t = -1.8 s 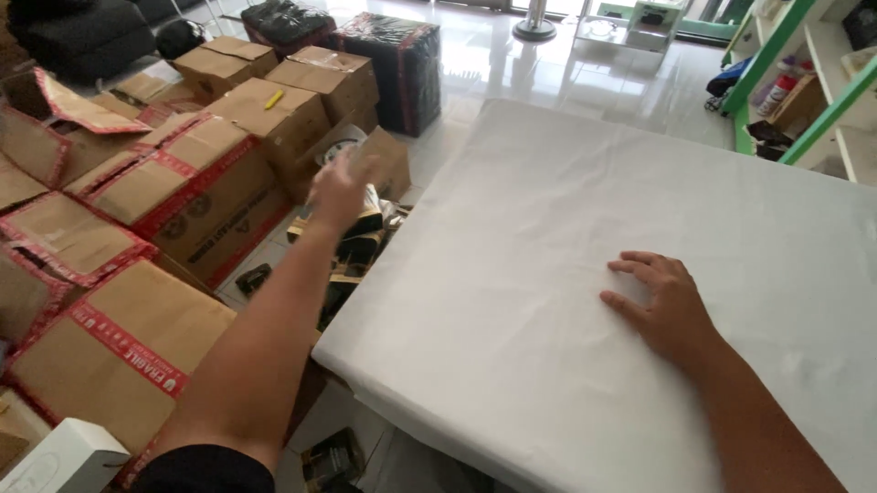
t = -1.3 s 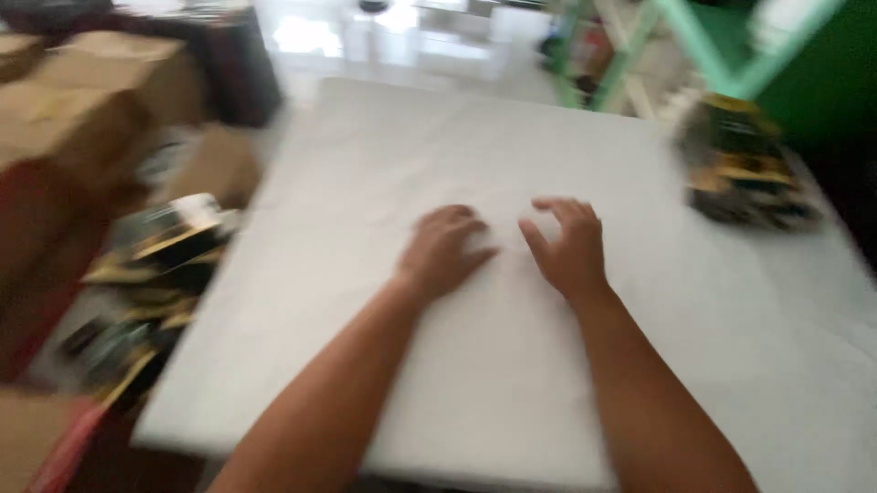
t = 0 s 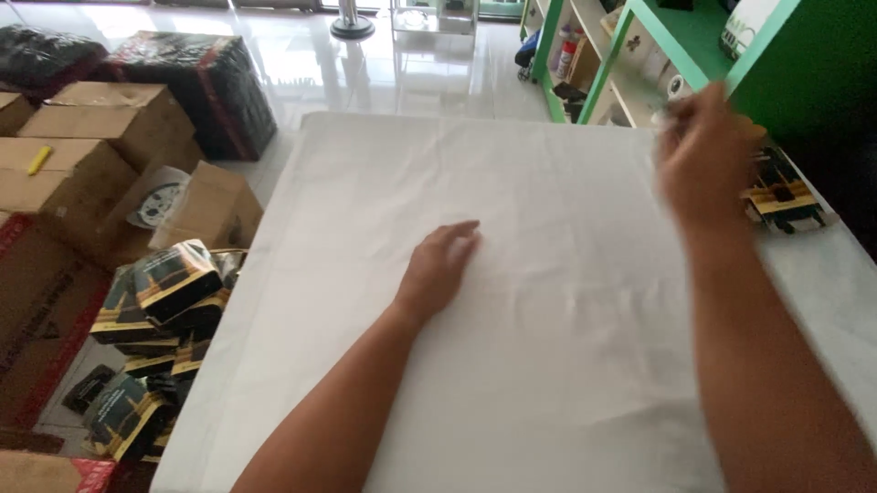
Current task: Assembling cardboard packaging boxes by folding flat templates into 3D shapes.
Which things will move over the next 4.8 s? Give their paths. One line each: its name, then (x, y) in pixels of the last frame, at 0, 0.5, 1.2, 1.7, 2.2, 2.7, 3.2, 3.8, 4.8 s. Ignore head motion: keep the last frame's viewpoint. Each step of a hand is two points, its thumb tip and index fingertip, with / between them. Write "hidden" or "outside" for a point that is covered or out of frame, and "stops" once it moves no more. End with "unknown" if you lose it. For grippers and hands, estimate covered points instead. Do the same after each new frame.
green and gold cardboard box: (761, 171) (478, 229) (487, 222) (481, 225) (499, 235) (501, 244) (495, 245) (479, 248) (503, 253)
left hand: (473, 238)/(476, 226) (456, 229)/(460, 228) (509, 295)/(460, 191) (495, 295)/(448, 194) (510, 292)/(435, 188) (468, 264)/(487, 252) (466, 258)/(474, 245) (447, 241)/(461, 229) (496, 294)/(492, 271)
right hand: (672, 121)/(680, 113) (549, 233)/(570, 192) (504, 256)/(494, 211) (493, 262)/(496, 202) (516, 262)/(522, 227) (508, 266)/(513, 236) (519, 261)/(525, 236) (508, 284)/(515, 256) (504, 281)/(517, 272)

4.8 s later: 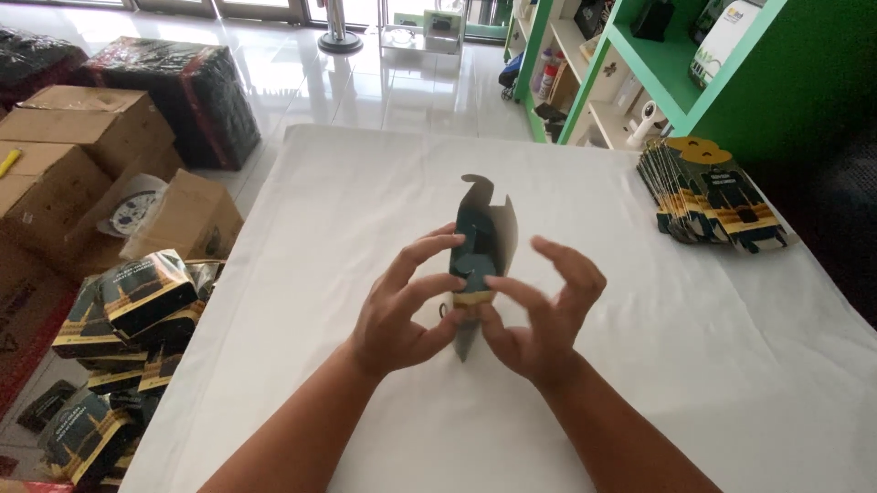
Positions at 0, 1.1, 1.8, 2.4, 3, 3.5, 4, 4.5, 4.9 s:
green and gold cardboard box: (478, 267) (487, 256) (475, 255) (469, 242) (485, 258) (483, 268) (483, 269) (470, 270) (465, 268)
left hand: (472, 308)/(468, 285) (469, 294)/(461, 251) (457, 298)/(469, 268) (466, 293)/(466, 282) (454, 281)/(452, 258) (461, 299)/(443, 287) (457, 294)/(440, 287) (465, 289)/(465, 253) (463, 288)/(471, 264)
right hand: (480, 295)/(493, 286) (528, 260)/(524, 240) (477, 298)/(499, 280) (475, 290)/(477, 283) (519, 270)/(514, 252) (482, 270)/(489, 281) (477, 278)/(488, 289) (511, 275)/(477, 255) (482, 281)/(479, 261)

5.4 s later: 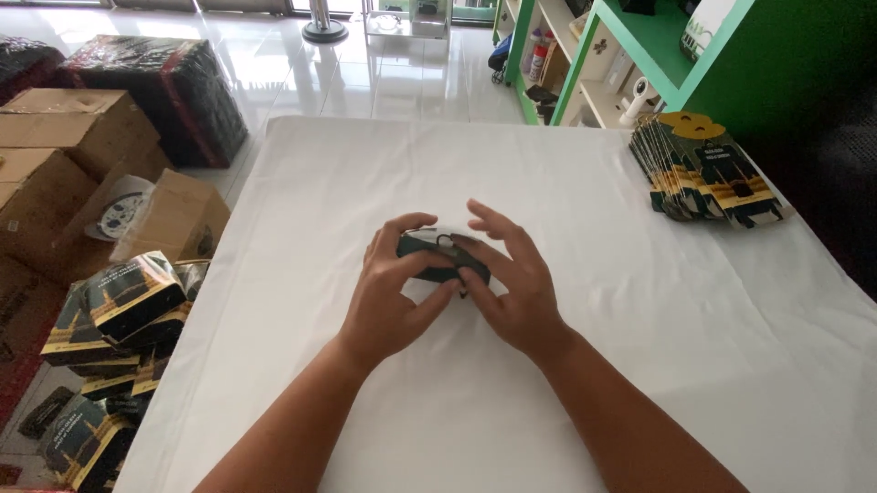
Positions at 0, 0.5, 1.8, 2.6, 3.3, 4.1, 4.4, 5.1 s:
green and gold cardboard box: (445, 255) (449, 229) (468, 268) (458, 262) (456, 261) (457, 241) (445, 260) (451, 263)
left hand: (457, 281)/(452, 268) (432, 256)/(421, 223) (469, 337)/(475, 282) (465, 317)/(448, 271) (464, 317)/(443, 270) (466, 307)/(446, 239) (444, 277)/(421, 229) (463, 304)/(435, 248)
right hand: (462, 266)/(455, 242) (483, 247)/(483, 218) (494, 269)/(492, 232) (464, 273)/(480, 220) (470, 269)/(479, 221) (451, 278)/(490, 211) (461, 284)/(482, 226) (451, 291)/(478, 246)

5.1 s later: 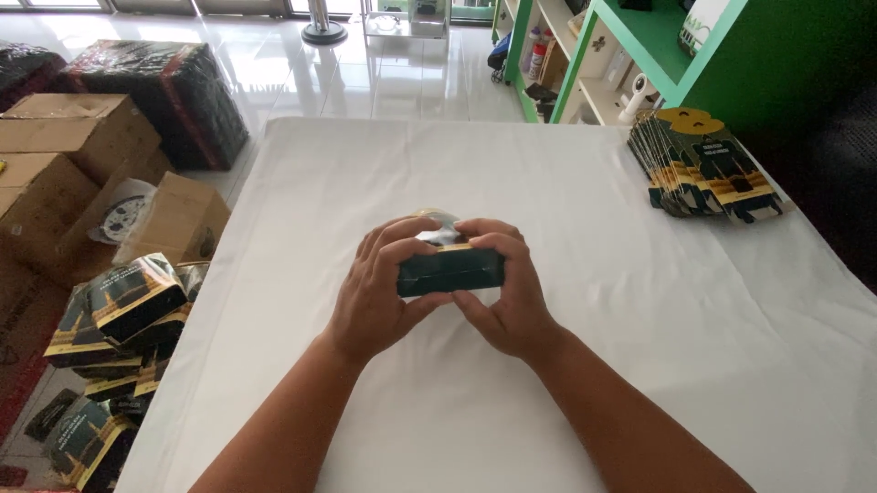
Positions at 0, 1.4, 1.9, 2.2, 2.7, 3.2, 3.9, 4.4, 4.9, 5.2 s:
green and gold cardboard box: (448, 260) (428, 247) (453, 269) (442, 260) (450, 261) (450, 260) (449, 265) (449, 264) (445, 264) (453, 263)
left hand: (461, 301)/(432, 246) (463, 291)/(400, 197) (462, 314)/(437, 216) (464, 306)/(415, 203) (414, 245)/(400, 226) (426, 251)/(412, 233) (426, 253)/(410, 225) (428, 253)/(410, 257) (444, 253)/(445, 235) (444, 247)/(442, 231)
right hand: (449, 288)/(475, 244) (484, 232)/(479, 229) (508, 286)/(477, 275) (480, 261)/(482, 255) (472, 262)/(479, 234) (473, 258)/(486, 223) (469, 261)/(490, 222) (463, 262)/(491, 246) (448, 270)/(446, 227) (464, 257)/(468, 224)

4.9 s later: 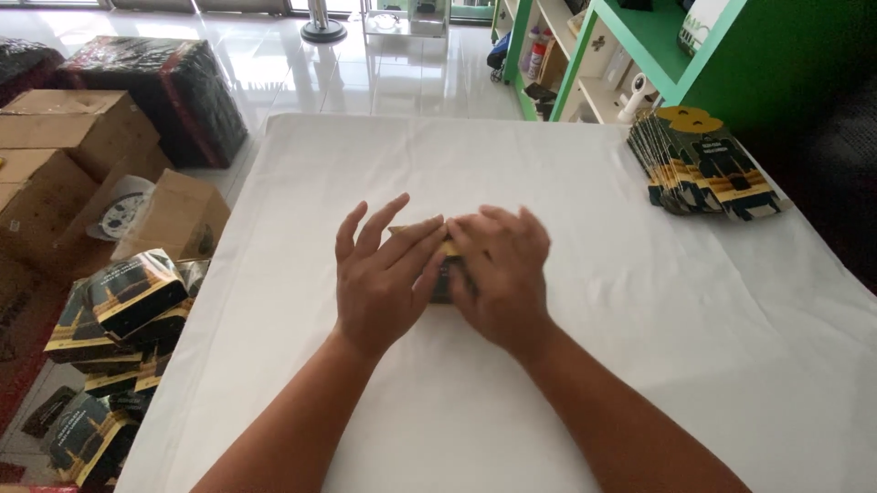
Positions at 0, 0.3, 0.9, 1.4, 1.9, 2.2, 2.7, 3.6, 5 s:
green and gold cardboard box: (445, 263) (452, 262) (465, 232) (180, 189) (129, 267) (98, 316) stops
green and gold cardboard box: (728, 166) (728, 166) (728, 166) (728, 166) (728, 166) (728, 166) (728, 166) (717, 172) (478, 212)
left hand: (446, 250)/(447, 232) (445, 245)/(443, 229) (440, 289)/(416, 234) (140, 222)/(99, 209) (90, 241)/(71, 234) (382, 211)/(361, 186) (446, 258)/(435, 240) (451, 261)/(438, 245) (452, 235)/(437, 206)
right hand: (449, 267)/(447, 225) (465, 254)/(469, 222) (479, 236)/(477, 220) (438, 279)/(448, 256) (439, 281)/(447, 257) (437, 281)/(445, 256) (506, 215)/(520, 195) (704, 198)/(706, 185) (504, 232)/(496, 212)

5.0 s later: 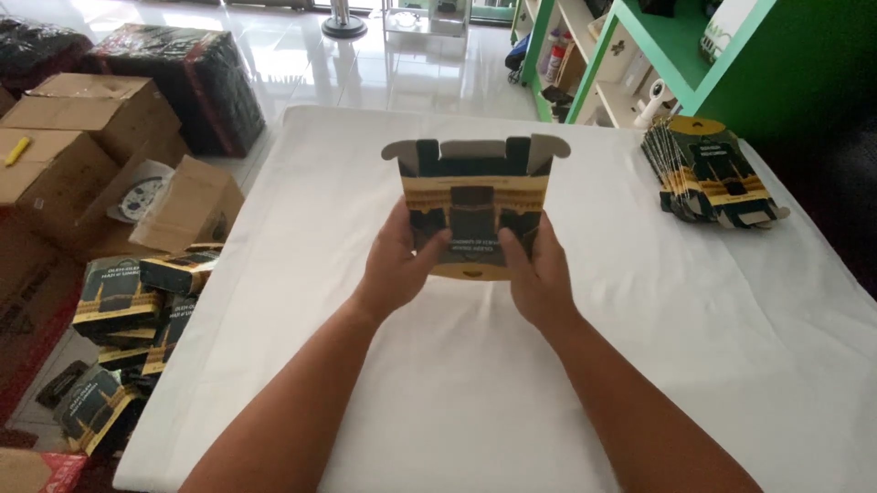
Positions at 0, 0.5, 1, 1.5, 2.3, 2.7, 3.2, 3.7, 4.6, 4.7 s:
green and gold cardboard box: (474, 208) (577, 229) (543, 232) (522, 239) (497, 264) (475, 263) (487, 250) (491, 249) (508, 233) (519, 229)
left hand: (455, 232)/(442, 203) (501, 303)/(450, 190) (485, 292)/(439, 191) (507, 312)/(453, 187) (451, 247)/(457, 239) (436, 217)/(445, 185) (481, 268)/(486, 242) (478, 265)/(480, 245) (456, 236)/(441, 181) (475, 250)/(464, 199)
right hand: (506, 232)/(500, 212) (513, 250)/(492, 186) (485, 256)/(476, 187) (504, 261)/(503, 224) (535, 241)/(526, 227) (494, 271)/(489, 242) (497, 272)/(513, 228) (491, 254)/(509, 244) (531, 233)/(544, 199) (545, 224)/(547, 190)

